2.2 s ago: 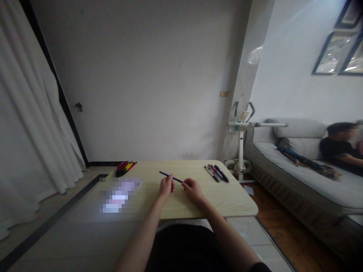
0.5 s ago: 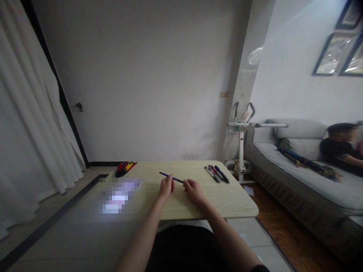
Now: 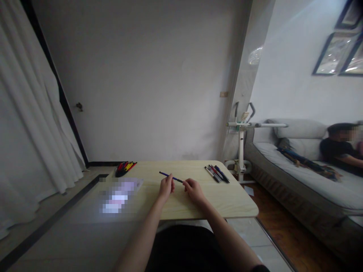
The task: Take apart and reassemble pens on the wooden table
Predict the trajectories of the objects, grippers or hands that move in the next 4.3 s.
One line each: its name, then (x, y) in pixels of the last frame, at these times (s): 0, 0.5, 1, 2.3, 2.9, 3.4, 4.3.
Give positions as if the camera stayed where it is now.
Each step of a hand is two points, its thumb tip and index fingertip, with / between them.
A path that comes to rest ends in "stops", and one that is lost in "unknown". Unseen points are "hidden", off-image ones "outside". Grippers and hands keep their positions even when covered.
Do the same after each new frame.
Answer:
left hand: (173, 175)/(174, 184) (173, 175)/(173, 184) (173, 175)/(174, 184) (171, 175)/(173, 183) (172, 175)/(174, 183) (175, 176)/(175, 179) (174, 178)/(172, 172)

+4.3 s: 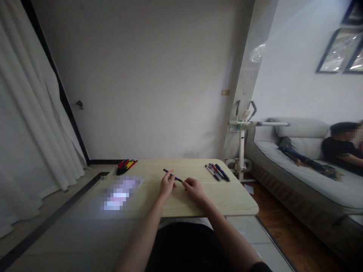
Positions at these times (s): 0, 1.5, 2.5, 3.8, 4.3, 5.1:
left hand: (175, 176)/(173, 170) (179, 182)/(181, 180) (178, 181)/(180, 179) (180, 182)/(182, 180) (179, 182)/(181, 180) (178, 180)/(179, 179)
right hand: (184, 183)/(184, 187) (186, 179)/(186, 185) (186, 179)/(185, 184) (186, 180)/(184, 181) stops

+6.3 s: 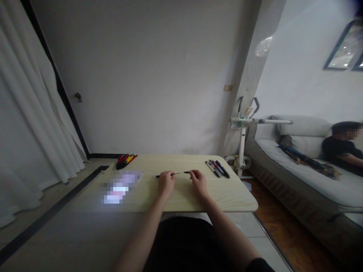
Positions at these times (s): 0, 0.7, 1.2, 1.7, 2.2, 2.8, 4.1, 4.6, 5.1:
right hand: (192, 173)/(190, 173) (190, 178)/(188, 177) (191, 179)/(190, 179) (191, 180)/(191, 180) (191, 179)/(191, 179) (190, 180)/(190, 178) (187, 180)/(186, 178) stops

